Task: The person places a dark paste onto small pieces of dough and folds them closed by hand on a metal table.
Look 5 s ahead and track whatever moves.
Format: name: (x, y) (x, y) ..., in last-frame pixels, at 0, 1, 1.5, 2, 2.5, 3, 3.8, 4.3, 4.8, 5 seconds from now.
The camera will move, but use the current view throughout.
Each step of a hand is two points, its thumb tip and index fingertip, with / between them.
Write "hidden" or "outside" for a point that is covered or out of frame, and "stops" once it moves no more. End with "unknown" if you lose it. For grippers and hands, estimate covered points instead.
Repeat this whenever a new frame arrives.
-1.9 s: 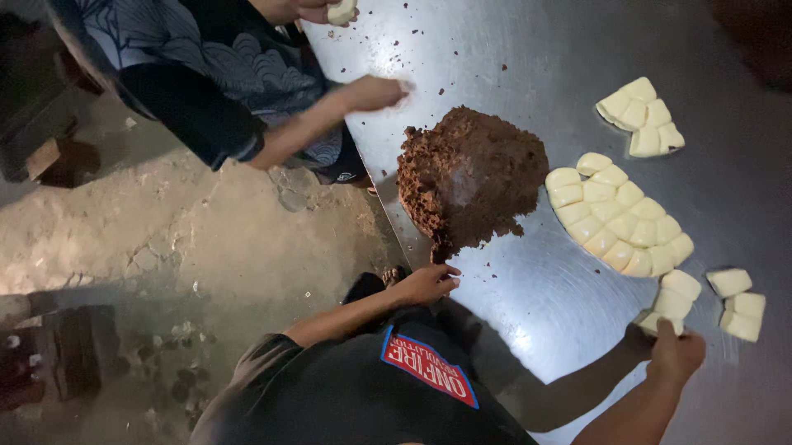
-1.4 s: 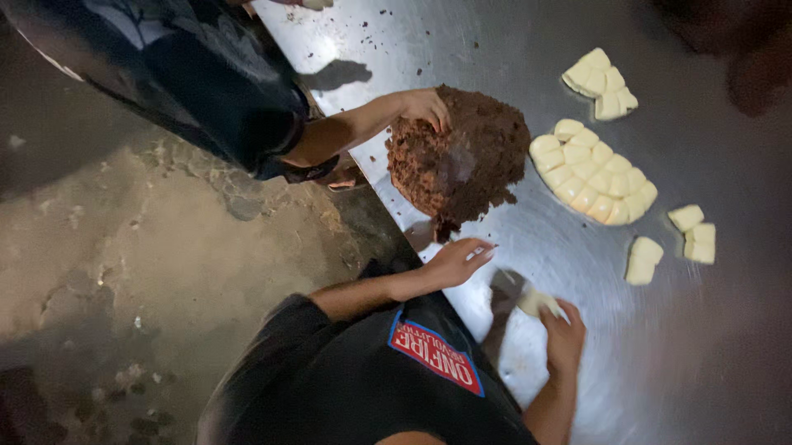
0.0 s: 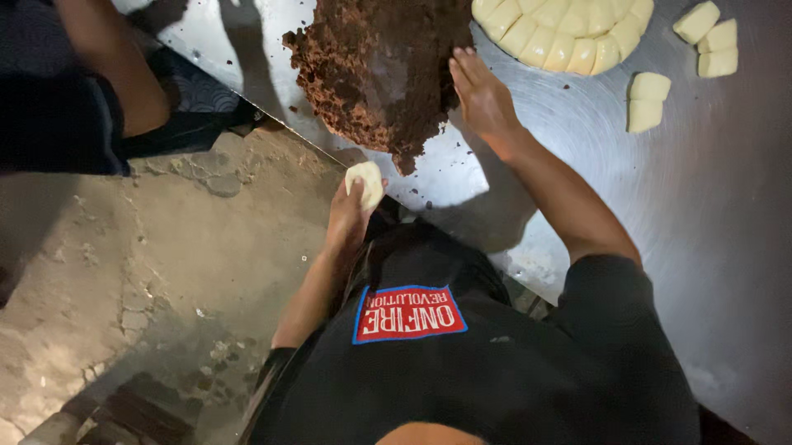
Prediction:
small dough piece: (364, 183) (369, 174) (385, 159) (398, 144) (361, 171) (383, 163) (388, 181) (390, 196) (399, 177) (438, 173)
pinch of dark paste: hidden hidden hidden hidden (366, 175) (384, 167) (393, 183) hidden hidden hidden
left hand: (359, 178)/(367, 167) (342, 161)/(375, 154) (350, 143)/(393, 138) (388, 146)/(407, 134) (354, 166)/(367, 152) (363, 154)/(393, 144) (382, 170)/(394, 153) (394, 197)/(411, 167) (404, 221)/(366, 163) (397, 214)/(399, 169)
right hand: (461, 89)/(455, 63) (466, 78)/(461, 60) (441, 139)/(437, 129) (429, 182)/(408, 164) (466, 100)/(470, 85) (405, 174)/(407, 164) (401, 180)/(401, 172) (401, 221)/(407, 202) (406, 204)/(412, 185) (444, 186)/(447, 163)

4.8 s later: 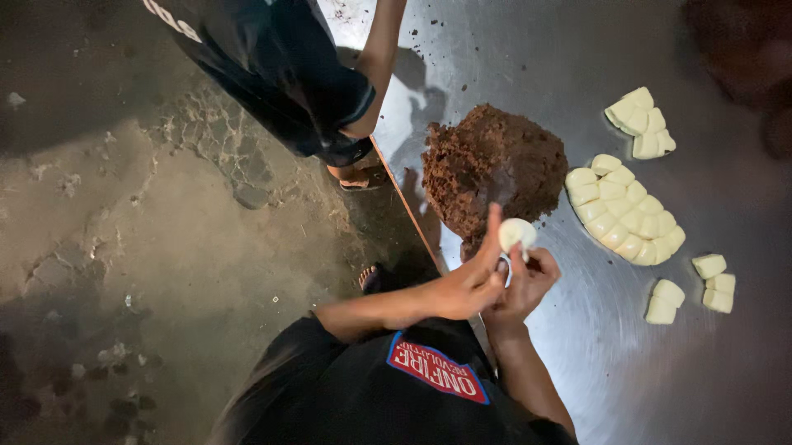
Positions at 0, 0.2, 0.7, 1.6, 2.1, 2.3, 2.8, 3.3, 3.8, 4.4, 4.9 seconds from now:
small dough piece: (516, 236) (545, 249) (510, 291) (506, 266) (507, 288) (516, 287) (516, 284) (519, 297) (557, 309) (550, 308) (546, 308)
left hand: (507, 269)/(500, 213) (499, 262)/(514, 232) (506, 264)/(509, 264) (504, 231)/(514, 248) (503, 229)/(511, 250) (507, 232)/(514, 253) (507, 235)/(515, 253) (530, 248)/(539, 277) (520, 270)/(518, 288) (495, 269)/(496, 278) (482, 266)/(484, 274)
right hand: (504, 261)/(521, 247) (544, 261)/(557, 245) (512, 291)/(530, 281) (515, 277)/(525, 268) (520, 298)/(535, 286) (528, 291)/(538, 285) (528, 294)/(536, 286) (535, 302)/(544, 296) (557, 310)/(557, 306) (555, 268)/(573, 259) (564, 273)/(589, 265)

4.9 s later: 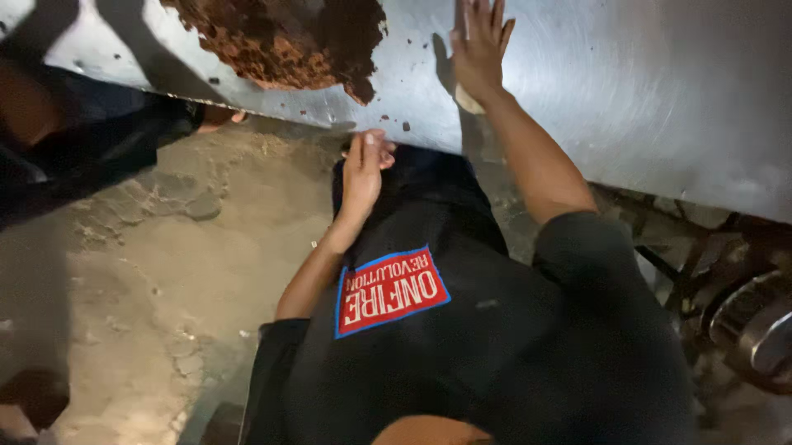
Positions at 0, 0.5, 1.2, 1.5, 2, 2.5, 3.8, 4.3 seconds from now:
small dough piece: (468, 98) (393, 67) hidden hidden hidden hidden hidden hidden
slab of divided dough: hidden hidden outside outside outside (469, 14) outside (416, 1)
clump of dough pieces: hidden hidden hidden hidden hidden hidden (592, 79) outside
left hand: (366, 137)/(380, 135) (332, 113)/(336, 105) outside outside outside outside (473, 61)/(480, 8) (434, 63)/(438, 29)
right hand: (454, 43)/(472, 4) (414, 70)/(411, 55) outside outside outside (525, 24)/(531, 4) (599, 79)/(581, 56) outside

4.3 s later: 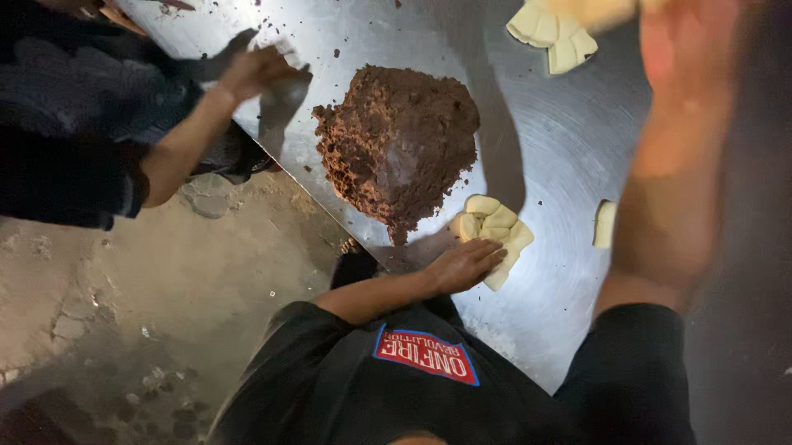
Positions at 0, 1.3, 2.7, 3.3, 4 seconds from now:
slab of divided dough: (497, 235) (529, 215) (543, 204) stops
small dough piece: hidden (550, 312) (408, 211) (462, 196) (451, 195)
pinch of dark paste: hidden hidden hidden (465, 200) (449, 193)
left hand: (490, 273)/(503, 256) (533, 244)/(541, 225) (392, 202)/(403, 198) (444, 187)/(459, 176) (428, 190)/(430, 179)
right hand: (613, 56)/(624, 23) (546, 315)/(560, 300) (517, 162)/(513, 155) (470, 210)/(474, 203) (476, 198)/(474, 195)

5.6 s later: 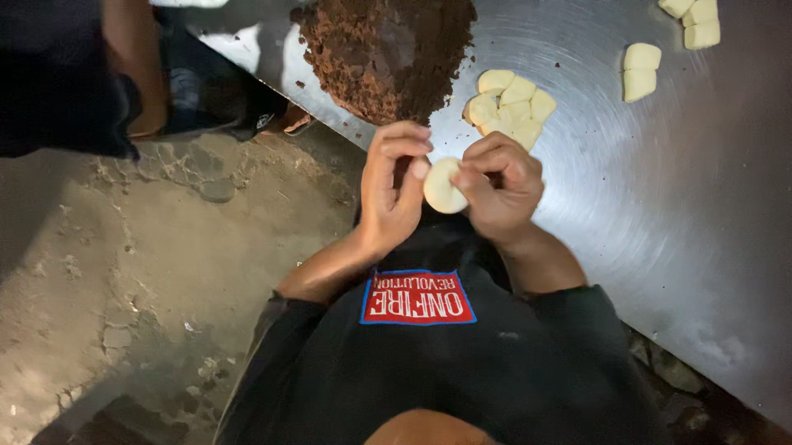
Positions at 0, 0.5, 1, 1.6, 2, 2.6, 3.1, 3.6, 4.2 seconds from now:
small dough piece: (447, 185) (442, 177) (456, 151) (507, 176) (535, 176) (523, 187) (514, 196) hidden hidden
left hand: (418, 161)/(423, 159) (418, 116)/(447, 152) (453, 110)/(473, 145) (492, 150)/(496, 169) (456, 166)/(453, 168) (467, 158)/(465, 148) (494, 78)/(503, 43) (388, 163)/(386, 138) (344, 134)/(368, 145)
right hand: (447, 186)/(458, 166) (446, 191)/(456, 153) (462, 163)/(469, 143) (524, 173)/(521, 166) (553, 139)/(584, 118) (528, 132)/(556, 115) (520, 206)/(515, 184) (422, 50)/(418, 3) (371, 160)/(382, 148)

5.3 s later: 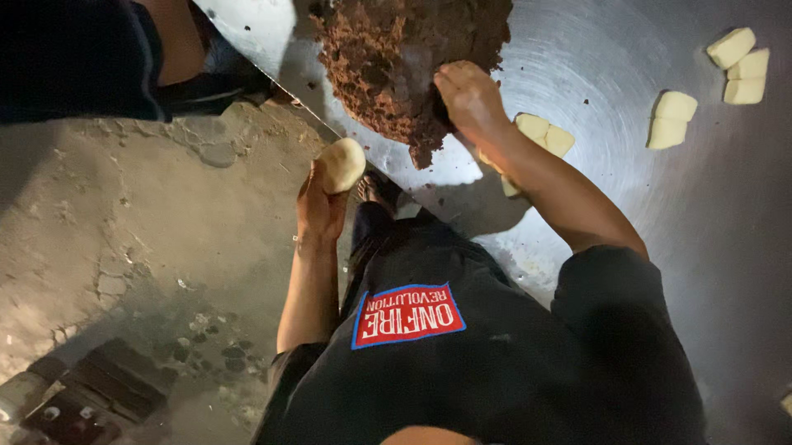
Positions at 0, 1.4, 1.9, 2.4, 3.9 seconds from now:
small dough piece: (340, 166) (416, 141) (423, 163) (432, 195) (559, 212)
left hand: (315, 162)/(334, 151) (379, 140)/(417, 133) (419, 187)/(400, 140) (409, 193)/(403, 162) (493, 173)/(491, 164)
right hand: (449, 89)/(442, 76) (408, 179)/(411, 165) (430, 178)/(448, 169) (454, 210)/(454, 187) (562, 210)/(566, 204)

